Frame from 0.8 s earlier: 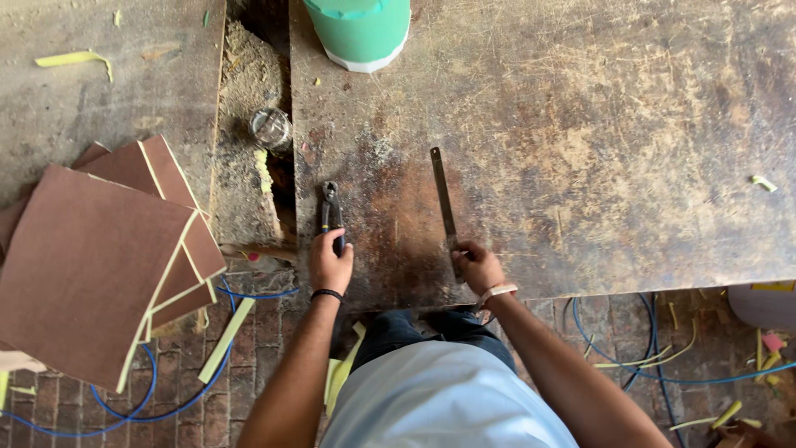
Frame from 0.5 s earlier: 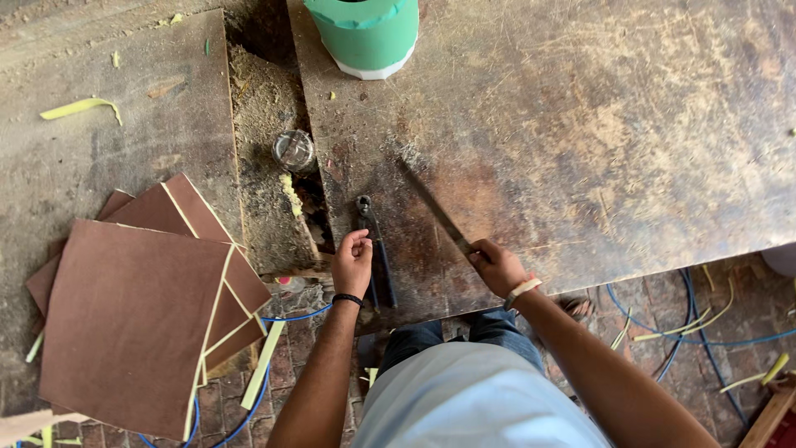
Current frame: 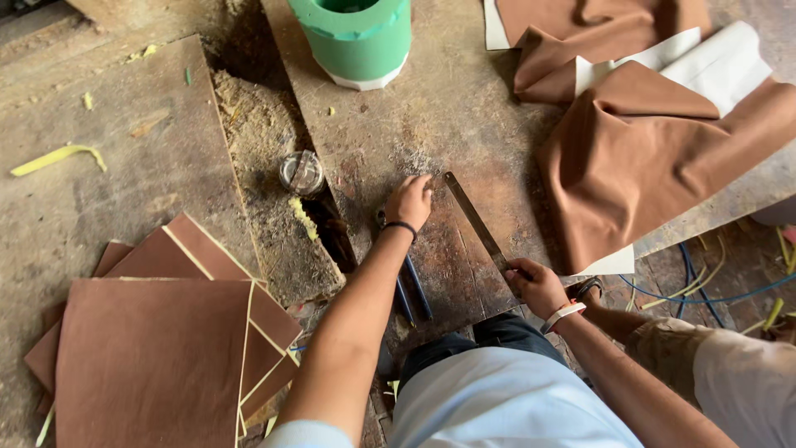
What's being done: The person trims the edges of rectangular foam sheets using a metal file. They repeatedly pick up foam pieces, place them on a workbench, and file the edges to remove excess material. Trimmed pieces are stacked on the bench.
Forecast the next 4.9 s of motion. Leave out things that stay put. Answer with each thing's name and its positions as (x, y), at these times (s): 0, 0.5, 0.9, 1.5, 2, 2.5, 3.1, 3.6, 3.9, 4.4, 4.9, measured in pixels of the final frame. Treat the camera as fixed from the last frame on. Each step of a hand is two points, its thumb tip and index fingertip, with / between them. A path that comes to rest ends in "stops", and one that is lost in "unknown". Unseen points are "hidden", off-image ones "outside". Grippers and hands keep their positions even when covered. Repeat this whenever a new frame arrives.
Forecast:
metal file blade: (481, 233) (502, 232) (477, 213) (494, 208) (494, 208) (494, 208) (494, 208) (494, 208) hidden hidden hidden
brown leather sheet with white backing: (647, 156) (647, 156) (647, 156) (647, 156) (635, 149) (626, 136) outside (590, 83) (555, 130) (558, 115) (562, 133)
left hand: (428, 191)/(427, 174) (430, 185)/(432, 185) (416, 216)/(421, 203) (374, 258)/(377, 246) (525, 236)/(493, 218) (515, 154)/(509, 156) (461, 21)/(472, 2) (445, 217)/(460, 204) (446, 258)/(458, 242) (465, 244)/(466, 231) (477, 268)/(489, 254)
right hand: (507, 274)/(504, 270) (521, 279)/(518, 275) (490, 258)/(487, 253) (495, 244)/(490, 231) (616, 196)/(625, 141) (614, 213)/(608, 168) outside (713, 139)/(691, 113) (667, 180)/(640, 165) (715, 131)/(701, 131) (723, 179)/(693, 178)

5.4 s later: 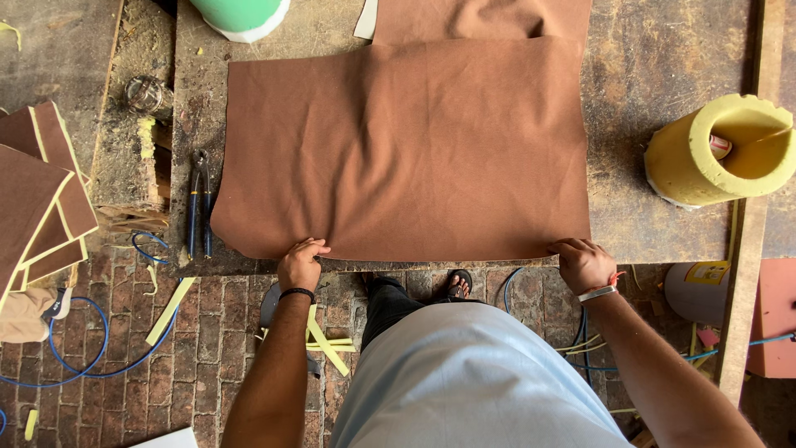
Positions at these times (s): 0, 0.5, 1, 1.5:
left hand: (307, 254)/(325, 250) (299, 254)/(310, 250) (296, 255)/(310, 252) (299, 252)/(305, 243)
right hand: (561, 250)/(551, 249) (565, 256)/(550, 251) (560, 260)/(552, 257) (510, 224)/(509, 216)

